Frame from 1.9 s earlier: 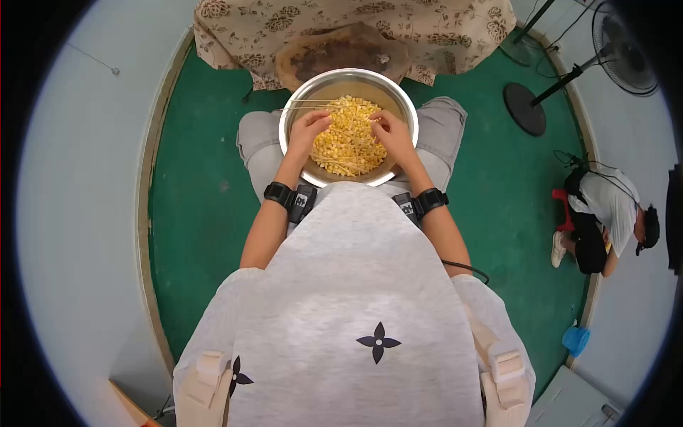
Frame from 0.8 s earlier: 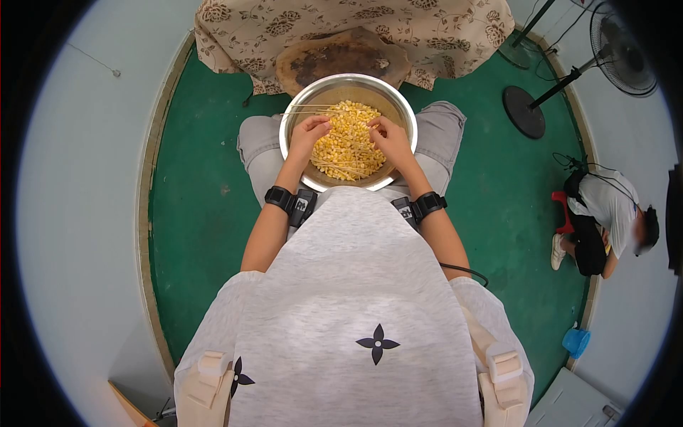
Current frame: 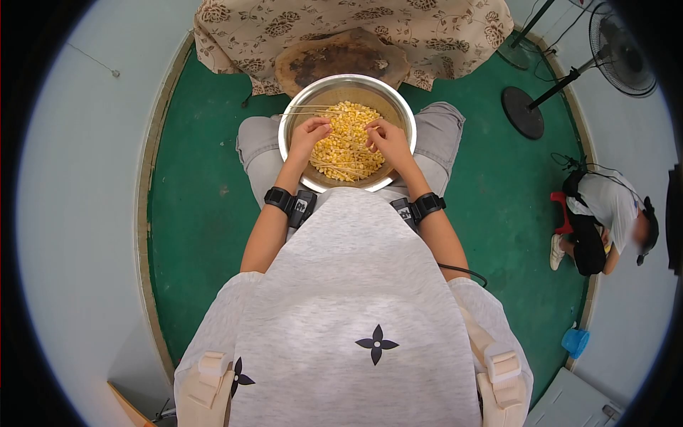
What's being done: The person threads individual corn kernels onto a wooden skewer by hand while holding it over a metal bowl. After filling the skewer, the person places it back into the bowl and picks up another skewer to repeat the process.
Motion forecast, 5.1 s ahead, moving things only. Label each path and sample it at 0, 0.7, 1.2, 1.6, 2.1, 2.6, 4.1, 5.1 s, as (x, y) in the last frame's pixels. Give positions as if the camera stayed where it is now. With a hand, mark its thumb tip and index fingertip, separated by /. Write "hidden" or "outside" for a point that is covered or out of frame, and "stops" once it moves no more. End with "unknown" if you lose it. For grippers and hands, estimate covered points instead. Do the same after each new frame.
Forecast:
left hand: (326, 126)/(329, 122) (329, 127)/(332, 124) (330, 129)/(333, 126) (331, 131)/(334, 127) (332, 132)/(334, 126) (343, 143)/(346, 136) (320, 119)/(321, 114) (317, 119)/(319, 113)

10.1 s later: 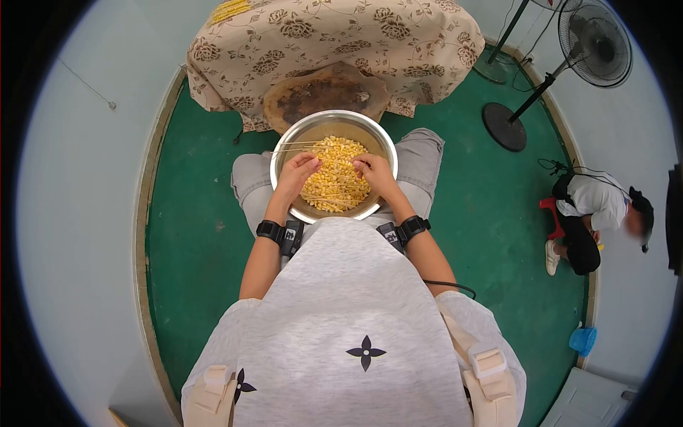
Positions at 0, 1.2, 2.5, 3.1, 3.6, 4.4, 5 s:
left hand: (314, 160)/(315, 156) (315, 160)/(315, 155) (313, 158)/(315, 155) (301, 153)/(303, 149) (302, 154)/(303, 149) (304, 154)/(305, 150) (308, 156)/(309, 152)

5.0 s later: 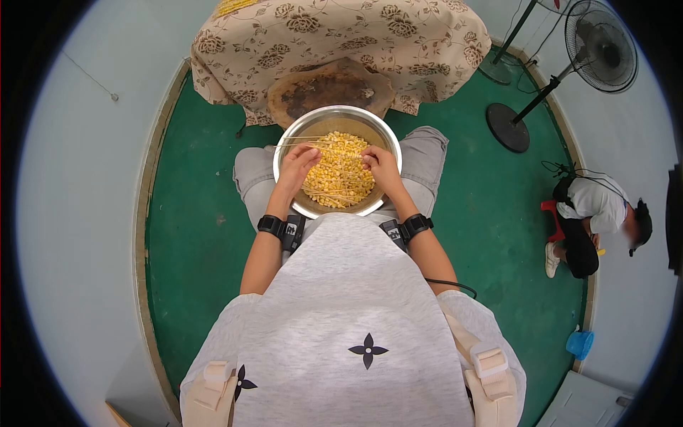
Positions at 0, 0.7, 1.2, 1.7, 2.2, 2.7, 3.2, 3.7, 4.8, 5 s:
left hand: (312, 151)/(313, 147) (322, 157)/(323, 152) (325, 160)/(326, 154) stops
right hand: (366, 157)/(363, 156) (362, 160)/(360, 160) (361, 162)/(358, 164) (360, 164)/(358, 165) (357, 164)/(356, 165) stops

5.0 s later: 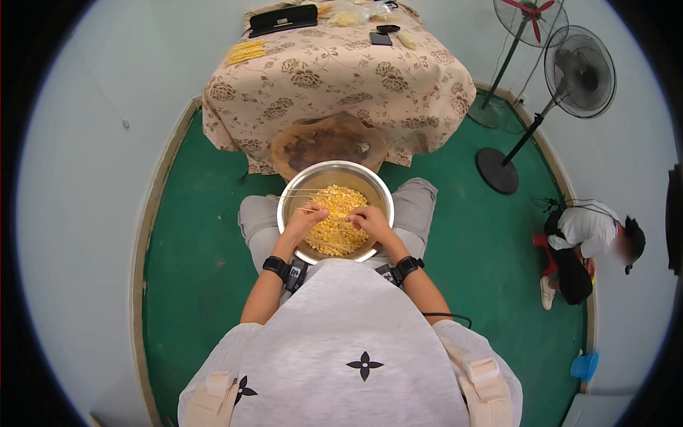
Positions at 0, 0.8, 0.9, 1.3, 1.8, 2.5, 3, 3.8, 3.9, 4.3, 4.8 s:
wooden skewer with corn kernels: (334, 215) (335, 216) (335, 213) (335, 188) (334, 186) (333, 184) (332, 173) (328, 178) (328, 180) (326, 181) (321, 179)
left hand: (325, 211)/(325, 209) (318, 203)/(321, 202) (315, 201)/(318, 201) (309, 193)/(313, 194) (324, 185)/(321, 184) (324, 194)/(323, 186) (319, 193)/(322, 178) (315, 192)/(323, 178) (314, 193)/(322, 180) (314, 195)/(321, 184) (314, 194)/(315, 183)
right hand: (352, 217)/(351, 220) (349, 218)/(352, 217) (350, 216)/(352, 215) (353, 197)/(352, 200) (349, 193)/(350, 193) (348, 189)/(350, 188) (349, 182)/(351, 180) (345, 185)/(345, 183) (344, 186)/(344, 183) (337, 187)/(340, 184) (335, 183)/(340, 182)

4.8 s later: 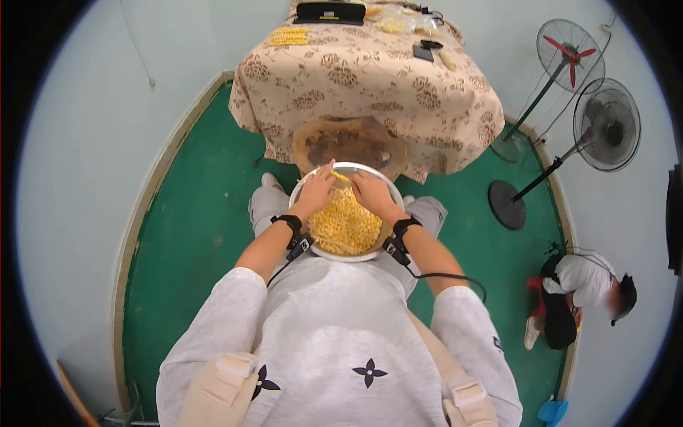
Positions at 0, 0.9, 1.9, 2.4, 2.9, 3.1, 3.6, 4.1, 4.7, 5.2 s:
wooden skewer with corn kernels: (340, 177) (358, 189) (356, 196) stops
bare wooden skewer: hidden (333, 211) (331, 210) (330, 209) (331, 210) (331, 210) (329, 205) (327, 200) stops
left hand: (329, 190)/(333, 181) (332, 214)/(334, 206) (328, 214)/(333, 208) (328, 213)/(331, 207) (328, 223)/(333, 208) (329, 223)/(334, 209) (325, 205)/(328, 196) (323, 200)/(325, 194) stops
right hand: (354, 184)/(358, 184) (374, 203)/(368, 209) unknown

